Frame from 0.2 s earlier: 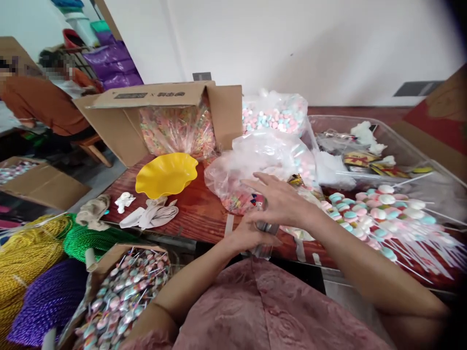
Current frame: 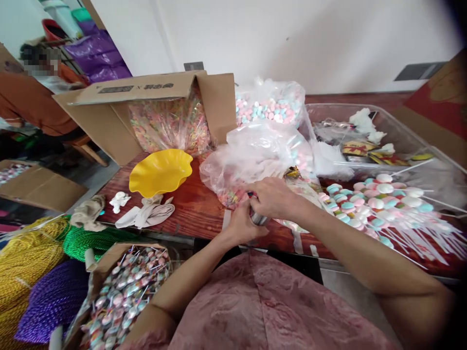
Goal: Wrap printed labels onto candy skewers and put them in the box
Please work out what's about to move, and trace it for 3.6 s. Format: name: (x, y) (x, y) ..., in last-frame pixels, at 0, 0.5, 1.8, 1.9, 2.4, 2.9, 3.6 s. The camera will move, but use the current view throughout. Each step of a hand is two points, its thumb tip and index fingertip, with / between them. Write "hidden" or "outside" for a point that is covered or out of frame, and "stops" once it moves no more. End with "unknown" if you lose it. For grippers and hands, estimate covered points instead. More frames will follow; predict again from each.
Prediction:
thick stack of printed wrappers: (258, 211) (268, 208) (250, 207) (254, 208) (252, 215) (251, 217) (249, 218)
left hand: (269, 230)/(263, 208) (269, 232)/(266, 209) (271, 227)/(260, 209) (272, 232)/(262, 204) (271, 242)/(264, 214) (272, 251)/(263, 213) (264, 236)/(258, 211)
right hand: (253, 199)/(243, 191) (271, 187)/(262, 185) (271, 215)/(273, 176) (267, 222)/(263, 183) (255, 214)/(251, 195) (258, 230)/(259, 194) (256, 216)/(264, 200)

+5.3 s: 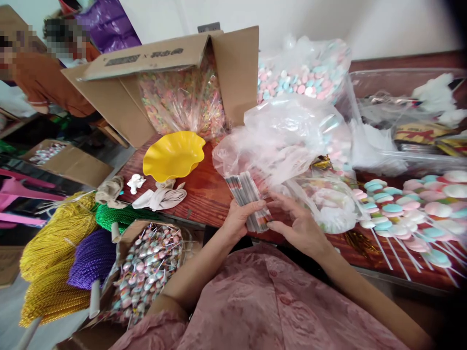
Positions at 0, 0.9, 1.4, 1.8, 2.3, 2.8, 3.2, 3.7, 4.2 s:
thick stack of printed wrappers: (248, 199) (241, 199) (232, 198) (230, 200) (210, 177) (205, 183) stops
thin stack of printed wrappers: hidden hidden (253, 199) (277, 217) (298, 224) (288, 216) (280, 227) (277, 216) (272, 219)
left hand: (267, 204)/(260, 196) (261, 205)/(253, 198) (243, 201)/(245, 194) (236, 204)/(244, 194) (209, 197)/(203, 184) (262, 221)/(273, 212) (277, 234)/(277, 232) (273, 221)/(275, 225) (273, 217)/(275, 223)

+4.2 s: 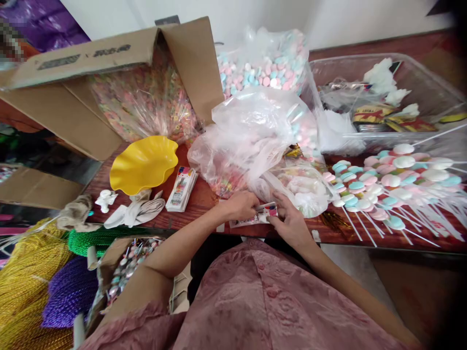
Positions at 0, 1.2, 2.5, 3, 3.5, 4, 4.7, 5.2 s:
pastel candy skewer: hidden (354, 199) (306, 216) (291, 223) (303, 216) (291, 222) (274, 223) (272, 213)
left hand: (254, 213)/(257, 218) (255, 217)/(261, 216) (249, 214)/(246, 217) (254, 217)/(249, 218) (249, 218)/(250, 219) (246, 216)/(247, 219) (249, 220)/(249, 224) (261, 224)/(262, 209)
right hand: (270, 216)/(271, 194) (365, 220)/(360, 213) (360, 231)/(360, 224) (334, 229)/(337, 223) (352, 230)/(356, 227) (335, 230)/(336, 228) (308, 229)/(303, 226) (311, 214)/(307, 212)

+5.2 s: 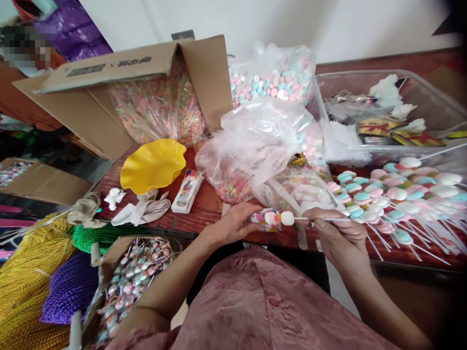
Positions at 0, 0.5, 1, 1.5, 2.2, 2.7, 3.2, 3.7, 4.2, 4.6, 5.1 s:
single printed clear wrapper: (263, 220) (268, 223) (268, 223) (271, 224) (264, 227) (270, 215) (277, 227) (266, 224) (256, 232) (252, 248) (247, 243)
pastel candy skewer: (276, 219) (277, 218) (274, 219) (273, 222) (265, 227) (270, 215) (275, 223) (267, 219) (257, 230) (254, 247) (249, 243)
left hand: (265, 230)/(265, 215) (283, 245)/(278, 224) (295, 242)/(287, 222) (292, 242)/(281, 230) (274, 234)/(272, 213) (269, 205)/(268, 211) (270, 208)/(272, 211) (269, 205)/(273, 212) (272, 217)/(269, 224) (278, 240)/(268, 247) (269, 237)/(262, 243)
right hand: (315, 221)/(311, 219) (306, 199)/(304, 206) (281, 204)/(288, 215) (281, 207)/(282, 213) (280, 202)/(281, 210) (279, 196)/(279, 197) (276, 204)/(276, 213) (272, 209)/(272, 213) (277, 213)/(272, 213) (279, 235)/(267, 235) (274, 237)/(264, 231)

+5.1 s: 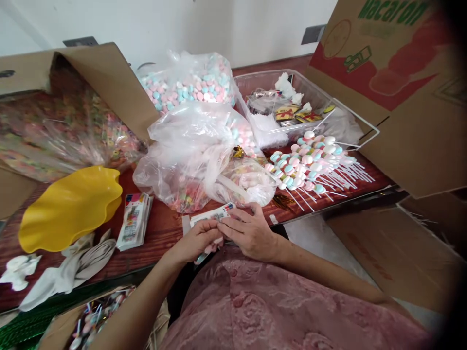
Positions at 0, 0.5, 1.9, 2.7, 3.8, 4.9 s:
single printed clear wrapper: (209, 249) (223, 243) hidden (218, 217) (210, 262) (174, 204)
pastel candy skewer: (210, 248) (232, 233) (231, 226) (220, 216) (212, 262) (178, 209)
gold twist tie: hidden hidden (280, 201) (222, 211) (232, 240) (198, 232)
left hand: (227, 233)/(224, 242) (235, 234)/(235, 241) (236, 225)/(235, 234) (230, 219)/(233, 218) (228, 259)/(230, 253) (190, 196)/(190, 190)
right hand: (231, 232)/(222, 229) (257, 220)/(255, 222) (282, 205)/(284, 212) (237, 221)/(227, 217) (242, 251)/(229, 255) (199, 215)/(207, 223)

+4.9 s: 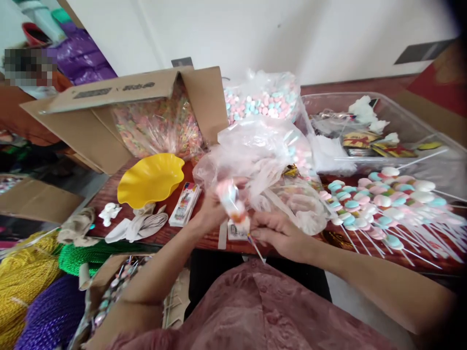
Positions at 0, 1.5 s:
thin stack of printed wrappers: (243, 230) (255, 227)
left hand: (248, 200)/(247, 195) (254, 237)/(255, 240)
right hand: (253, 221)/(259, 231) (431, 155)/(438, 163)

